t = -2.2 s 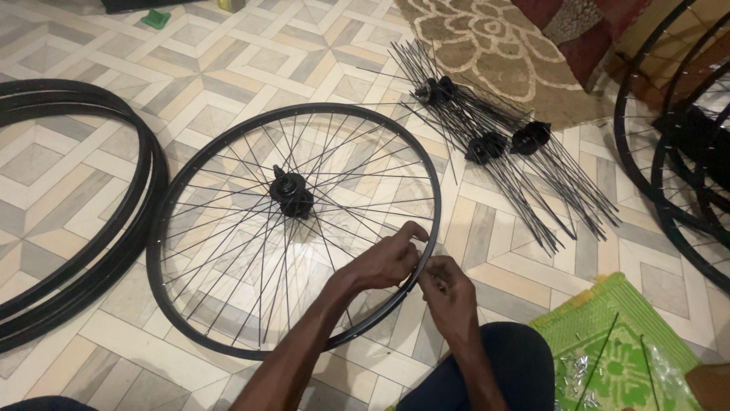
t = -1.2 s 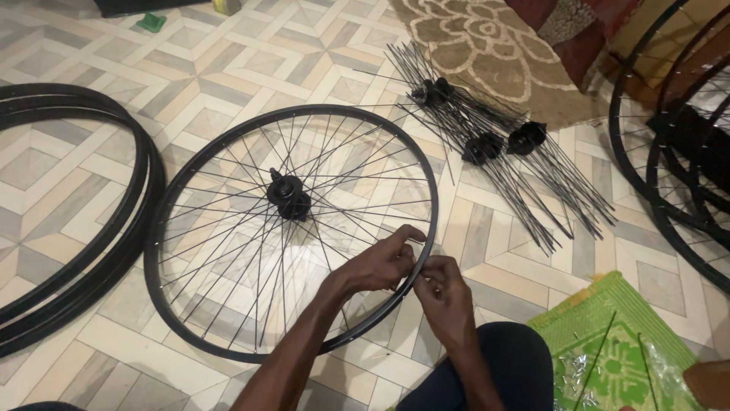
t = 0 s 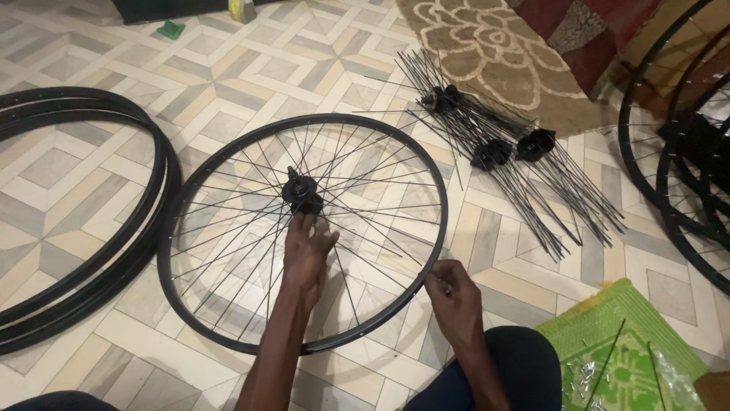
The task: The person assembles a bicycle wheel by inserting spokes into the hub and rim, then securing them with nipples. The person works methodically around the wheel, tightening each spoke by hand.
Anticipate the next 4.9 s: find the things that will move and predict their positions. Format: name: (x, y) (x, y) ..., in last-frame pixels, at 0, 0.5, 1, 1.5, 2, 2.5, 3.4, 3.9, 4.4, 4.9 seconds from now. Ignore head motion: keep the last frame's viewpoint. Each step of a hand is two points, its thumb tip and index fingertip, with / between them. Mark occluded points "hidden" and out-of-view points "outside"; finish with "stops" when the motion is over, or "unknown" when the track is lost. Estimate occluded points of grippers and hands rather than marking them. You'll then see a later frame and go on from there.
left hand: (330, 238)/(306, 208) (322, 227)/(319, 220) (363, 245)/(331, 246) (371, 258)/(333, 234) (388, 246)/(354, 230) (417, 274)/(416, 265) (413, 267)/(404, 271) (413, 269)/(405, 269) (416, 265)/(412, 264) (410, 257)/(409, 252)
right hand: (428, 277)/(433, 269) (430, 275)/(432, 269) (433, 272)/(434, 266) (449, 267)/(446, 258) (446, 280)/(441, 266) (448, 270)/(444, 265) (431, 279)/(436, 271) (428, 282)/(436, 275) (432, 278)/(433, 270) (432, 277)/(432, 269)

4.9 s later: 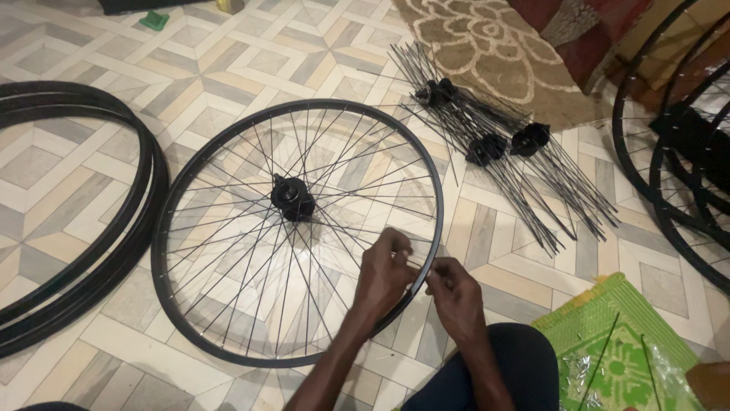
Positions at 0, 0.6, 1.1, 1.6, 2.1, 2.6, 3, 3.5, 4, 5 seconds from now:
left hand: (406, 254)/(404, 249) (382, 285)/(370, 287) (374, 276)/(356, 262) (412, 301)/(397, 306) (412, 297)/(399, 307) (397, 283)/(392, 281) (401, 269)/(407, 249) (414, 261)/(419, 244) (419, 251)/(422, 238) (424, 237)/(424, 224)
right hand: (428, 273)/(428, 265) (425, 276)/(428, 267) (426, 276)/(428, 267) (425, 274)/(427, 267) (426, 276)/(430, 267) (429, 273)/(429, 266) (427, 272)/(430, 262) (425, 272)/(425, 268) (418, 291)/(431, 264) (421, 284)/(424, 276)

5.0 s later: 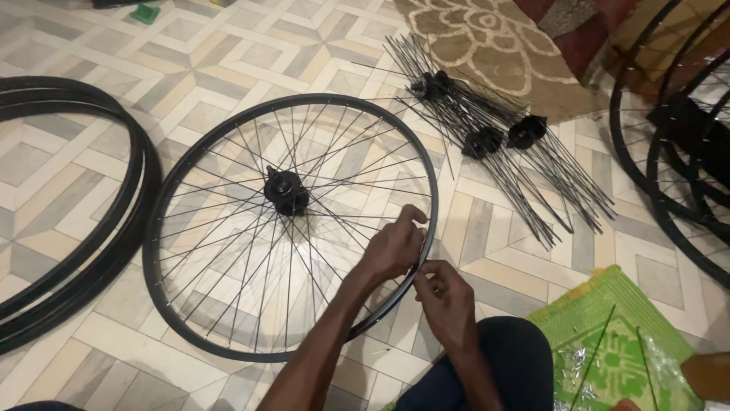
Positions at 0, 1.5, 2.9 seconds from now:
left hand: (420, 231)/(420, 219) (405, 266)/(402, 263) (414, 260)/(416, 260)
right hand: (417, 279)/(421, 270) (433, 268)/(426, 269) (426, 279)/(430, 276)

